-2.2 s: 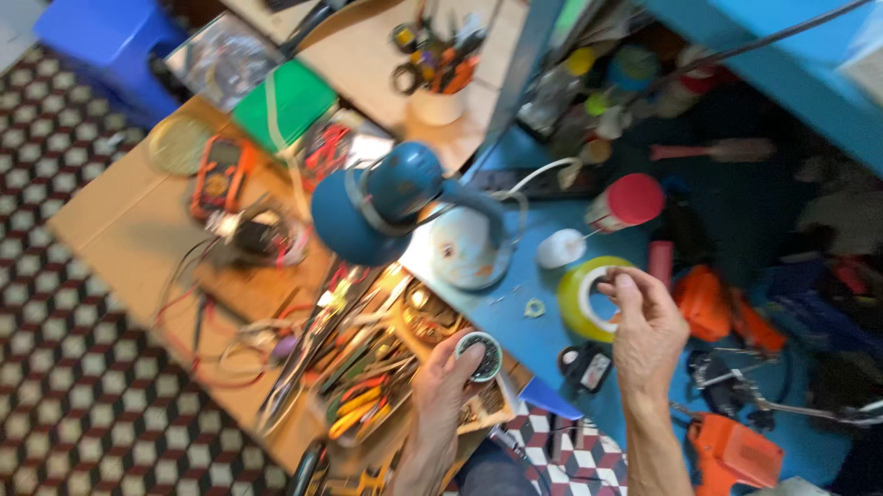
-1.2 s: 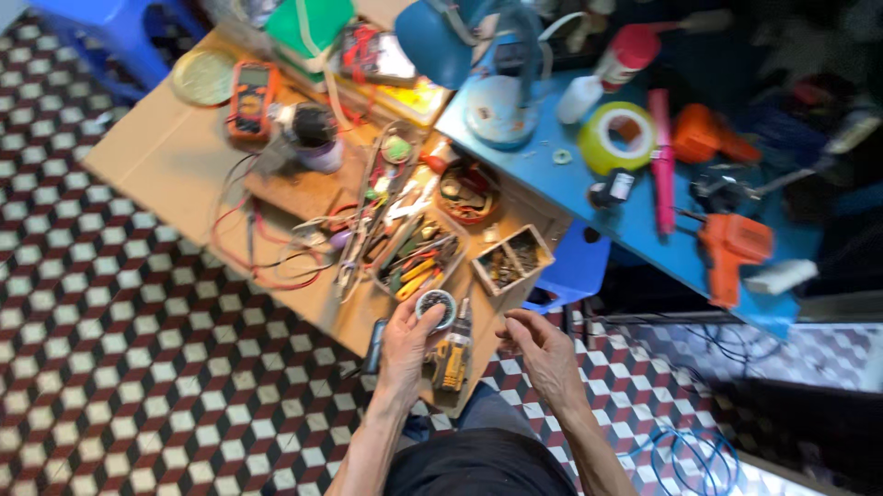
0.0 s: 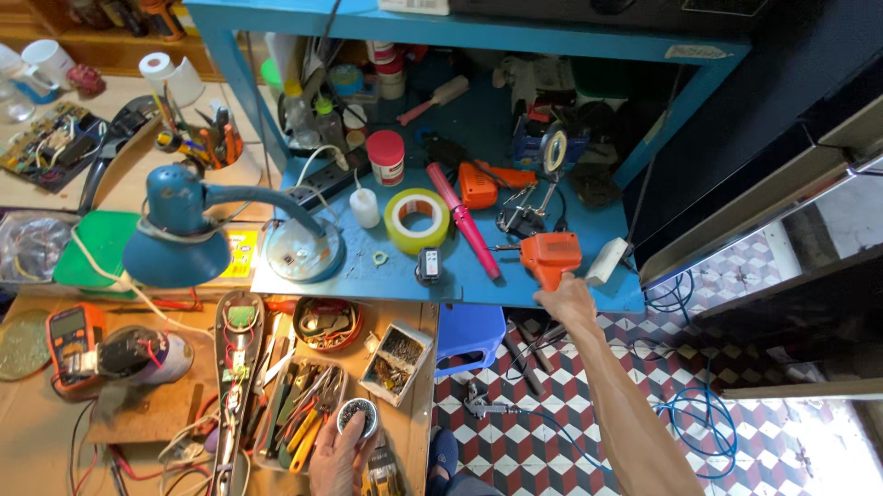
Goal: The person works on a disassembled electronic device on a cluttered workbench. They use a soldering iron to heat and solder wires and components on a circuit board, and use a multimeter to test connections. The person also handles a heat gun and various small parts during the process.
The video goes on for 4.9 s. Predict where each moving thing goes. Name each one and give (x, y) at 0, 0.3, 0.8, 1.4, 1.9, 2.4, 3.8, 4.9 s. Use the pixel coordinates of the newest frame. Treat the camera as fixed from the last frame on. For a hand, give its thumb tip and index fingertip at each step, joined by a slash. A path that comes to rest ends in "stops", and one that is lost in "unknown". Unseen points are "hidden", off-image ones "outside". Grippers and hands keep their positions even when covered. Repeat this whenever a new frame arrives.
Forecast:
small round tin with dark contents: (357, 417) (379, 409) (357, 394) (227, 493) outside (187, 480) (144, 443) (148, 423)
orange soldering gun: (549, 256) (550, 268) (551, 377) outside outside outside outside outside
left hand: (357, 420)/(350, 407) (379, 409)/(372, 397) (362, 407)/(346, 380) outside/(216, 473) outside outside/(187, 455) (142, 464)/(148, 429) (162, 493)/(178, 475)
right hand: (536, 296)/(559, 283) (534, 297)/(539, 299) (504, 404)/(502, 384) outside outside outside outside outside

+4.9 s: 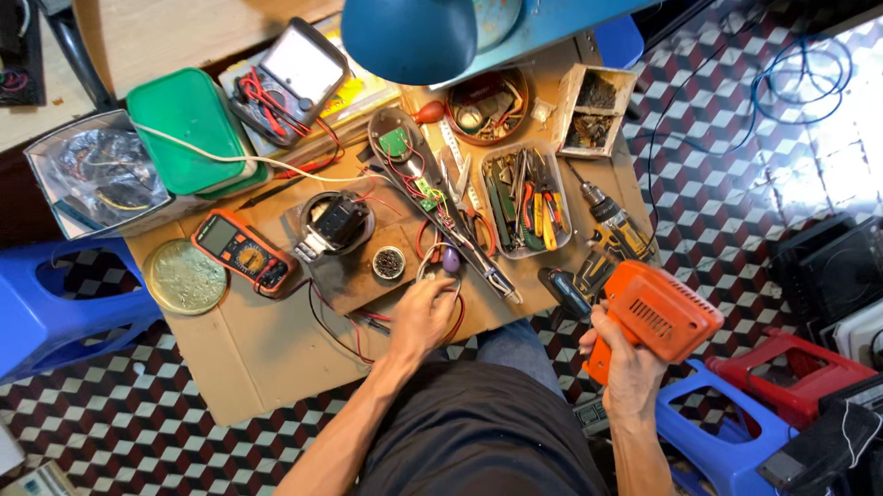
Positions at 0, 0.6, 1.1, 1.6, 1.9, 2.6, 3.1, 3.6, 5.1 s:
orange soldering gun: (654, 314) (692, 262) (662, 240) (652, 254) (659, 263) (661, 248) (543, 165) (516, 167) (516, 167)
left hand: (453, 294)/(448, 278) (562, 247)/(518, 211) (462, 254)/(446, 252) (475, 186)/(473, 178) (501, 158)/(487, 135) (498, 175)/(482, 145) (401, 343)/(384, 328) (387, 331)/(397, 323) (321, 228)/(324, 218)
right hand: (598, 315)/(605, 304) (634, 268)/(642, 255) (608, 254)/(613, 245) (600, 268)/(604, 257) (607, 278)/(606, 270) (615, 266)/(609, 265) (525, 178)/(519, 183) (516, 197)/(529, 197) (444, 291)/(443, 261)

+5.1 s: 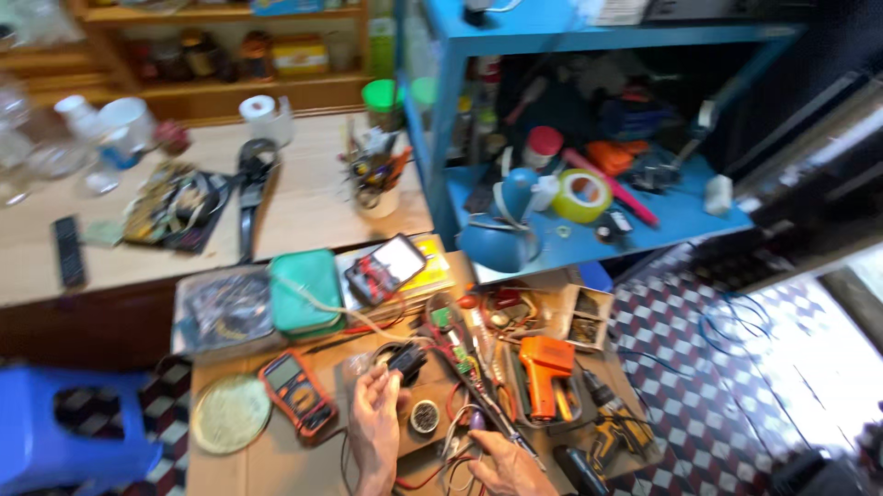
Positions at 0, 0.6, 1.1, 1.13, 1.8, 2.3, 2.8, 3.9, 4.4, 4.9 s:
black electric motor with wires: (402, 362) (402, 362) (402, 362) (402, 362) (402, 362) (402, 362) (385, 354) (303, 424) (305, 422) (323, 424)
left hand: (394, 381)/(392, 376) (529, 419)/(533, 423) (627, 445)/(623, 450) (624, 441)/(623, 447) (619, 372)/(605, 360) (485, 403)/(468, 397) (393, 372)/(372, 345) (328, 425)/(292, 429) (331, 430)/(298, 432) (349, 431)/(318, 435)
right hand: (473, 464)/(473, 435) (553, 494)/(553, 463) (639, 486)/(635, 457) (639, 484)/(633, 455) (649, 403)/(631, 385) (618, 401)/(594, 386) (533, 396)/(520, 377) (401, 373)/(375, 367) (398, 381)/(400, 384) (391, 373)/(382, 367)

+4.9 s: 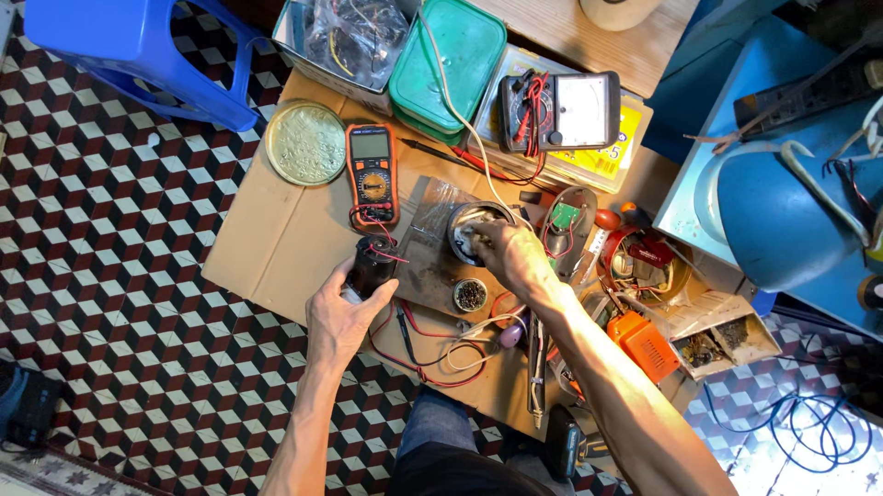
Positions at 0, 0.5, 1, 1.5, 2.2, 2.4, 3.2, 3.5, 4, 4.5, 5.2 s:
black electric motor with wires: (370, 266) (383, 268) (391, 268) (396, 267) (488, 231) (491, 231) (475, 215) (504, 239) (470, 222) stops
left hand: (393, 285)/(364, 257) (406, 288)/(379, 261) (412, 287)/(385, 260) (417, 286)/(389, 258) (492, 252)/(477, 213) (491, 253)/(483, 214) (472, 239)/(469, 186) (520, 263)/(509, 222) (720, 458)/(754, 458) (794, 488)/(782, 460) outside/(874, 397)
right hand: (475, 247)/(470, 232) (471, 247)/(468, 237) (472, 258)/(475, 250) (455, 241)/(458, 233) (547, 290)/(550, 270) (576, 340)/(575, 322) unknown

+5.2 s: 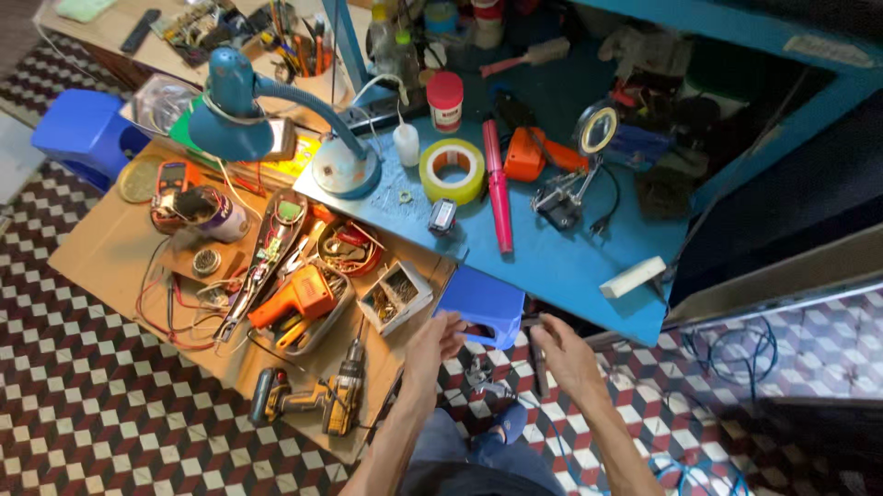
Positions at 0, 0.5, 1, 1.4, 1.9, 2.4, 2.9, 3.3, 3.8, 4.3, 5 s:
left hand: (438, 318)/(455, 319) (446, 294)/(452, 290) (423, 247)/(429, 245) (411, 242)/(412, 240) (420, 249)/(417, 244) (424, 248)/(421, 242) (423, 242)/(421, 235) (420, 238)/(419, 234) stops
right hand: (537, 331)/(543, 317) (496, 260)/(499, 245) (531, 82)/(530, 87) (515, 86)/(526, 99) (499, 120)/(515, 110) (458, 98)/(470, 93) (431, 105)/(446, 104) (452, 109)/(469, 114) (426, 105)/(439, 99) (431, 103)/(447, 91) (445, 96)/(457, 86)

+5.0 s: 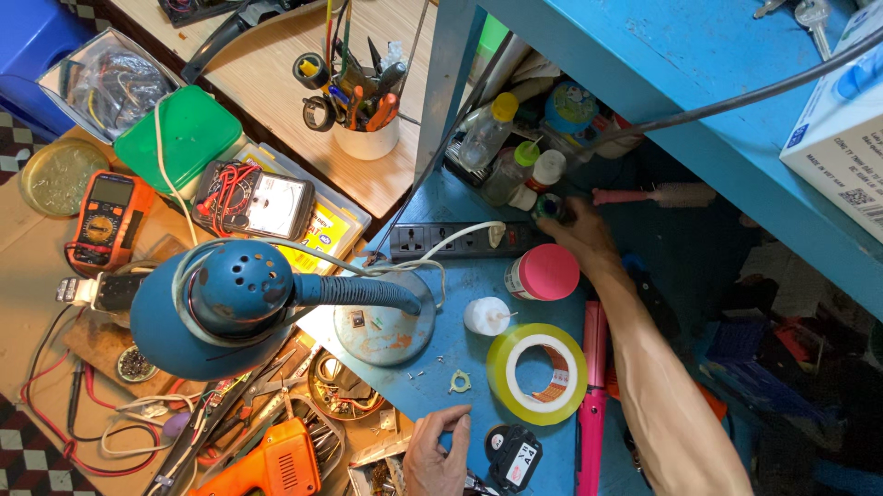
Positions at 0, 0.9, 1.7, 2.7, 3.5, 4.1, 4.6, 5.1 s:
blue spool of solder wire: (549, 208) (624, 263) outside outside outside outside (55, 429) (104, 402)
left hand: (464, 421)/(462, 406) (468, 416)/(464, 397) outside outside outside outside (48, 407)/(91, 425) (102, 401)/(134, 379)
right hand: (546, 217)/(562, 199) (641, 278)/(646, 265) outside outside outside outside outside outside

